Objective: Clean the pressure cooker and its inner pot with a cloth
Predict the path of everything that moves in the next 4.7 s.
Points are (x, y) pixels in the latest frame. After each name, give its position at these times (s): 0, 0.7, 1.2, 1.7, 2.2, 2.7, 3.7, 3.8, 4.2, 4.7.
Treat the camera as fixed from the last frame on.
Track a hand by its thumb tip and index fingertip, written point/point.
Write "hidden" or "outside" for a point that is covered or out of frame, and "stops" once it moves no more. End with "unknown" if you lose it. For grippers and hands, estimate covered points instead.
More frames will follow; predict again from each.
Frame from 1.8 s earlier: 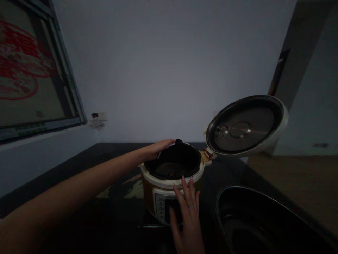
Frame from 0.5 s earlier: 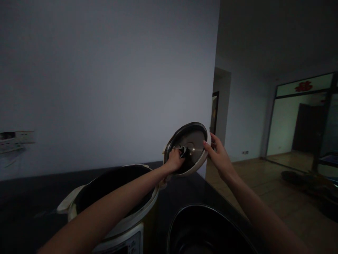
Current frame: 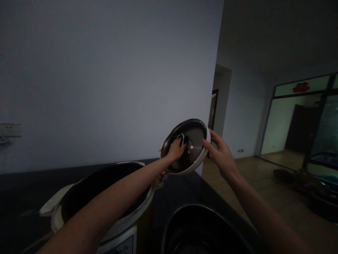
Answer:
black cloth with white trim: (183, 140) (194, 135) (196, 151) (192, 133) (177, 142) (176, 145) (175, 150) (175, 150) (180, 158) (193, 154)
left hand: (185, 143)/(183, 137) (198, 132)/(200, 128) (194, 151)/(200, 158) (193, 139)/(195, 131) (173, 146)/(182, 138) (170, 147)/(178, 140) (171, 155)/(176, 150) (171, 155)/(175, 151) (174, 162)/(177, 162) (192, 157)/(197, 155)

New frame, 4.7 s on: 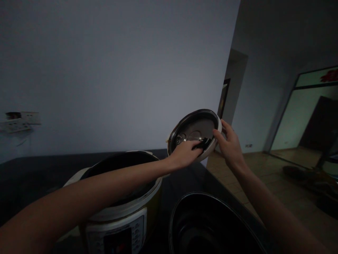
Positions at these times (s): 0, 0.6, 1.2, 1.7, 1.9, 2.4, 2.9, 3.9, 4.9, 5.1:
black cloth with white trim: (202, 145) (205, 126) (192, 139) (205, 133) (201, 127) (189, 137) (187, 133) (184, 125) (177, 134) (178, 134)
left hand: (201, 148)/(207, 146) (207, 129)/(209, 119) (193, 146)/(196, 139) (207, 143)/(210, 131) (199, 134)/(200, 123) (189, 145)/(191, 134) unknown

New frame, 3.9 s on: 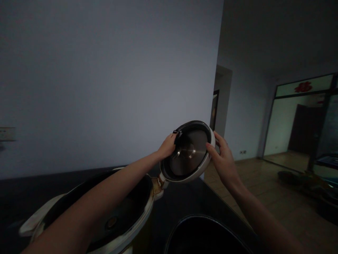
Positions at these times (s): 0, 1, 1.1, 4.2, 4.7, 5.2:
black cloth with white trim: (177, 136) (171, 146) (171, 147) (203, 141) (197, 130) (175, 121)
left hand: (174, 143)/(180, 134) (171, 151)/(175, 147) (171, 151)/(176, 146) (205, 140)/(212, 134) (194, 133)/(199, 127) (173, 122)/(175, 119)

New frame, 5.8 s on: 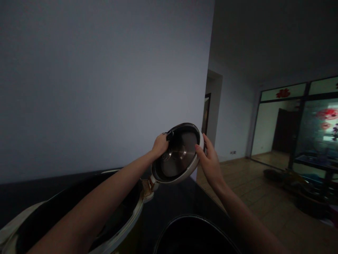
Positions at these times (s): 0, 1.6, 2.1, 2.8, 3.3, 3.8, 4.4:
black cloth with white trim: (170, 136) (170, 134) (193, 133) (177, 173) (157, 173) (165, 130) (168, 146)
left hand: (167, 141)/(172, 137) (171, 133)/(175, 132) (195, 138)/(198, 133) (173, 179)/(185, 177) (147, 173)/(159, 179) (157, 136)/(167, 131) (160, 149)/(169, 146)

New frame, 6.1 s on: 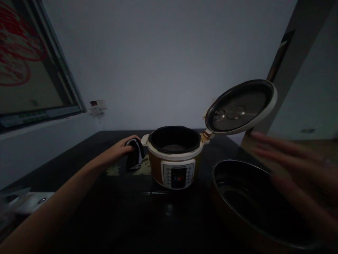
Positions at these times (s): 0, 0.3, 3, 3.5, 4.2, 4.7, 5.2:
black cloth with white trim: (135, 153) (127, 152) (150, 153) (155, 160) (163, 172) (171, 166) (172, 171)
left hand: (138, 149)/(140, 143) (127, 150)/(125, 146) (155, 154)/(147, 147) unknown

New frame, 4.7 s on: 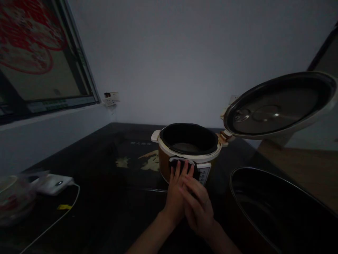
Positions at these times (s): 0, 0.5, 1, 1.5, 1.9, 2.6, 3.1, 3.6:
black cloth with white trim: (184, 168) (186, 174) (207, 167) (182, 176) (197, 173) (192, 194) (173, 183) hidden
left hand: (189, 181)/(192, 167) (164, 174)/(170, 165) (173, 142)/(178, 140) (174, 143)/(180, 142) (174, 144)/(180, 142) (174, 145)/(181, 143) (174, 144)/(181, 143) (175, 146)/(184, 143)
right hand: (188, 200)/(182, 186) (172, 188)/(173, 169) (194, 176)/(203, 162) (171, 188)/(161, 178) (190, 182)/(182, 171) (198, 188)/(206, 179) (178, 182)/(175, 174) unknown

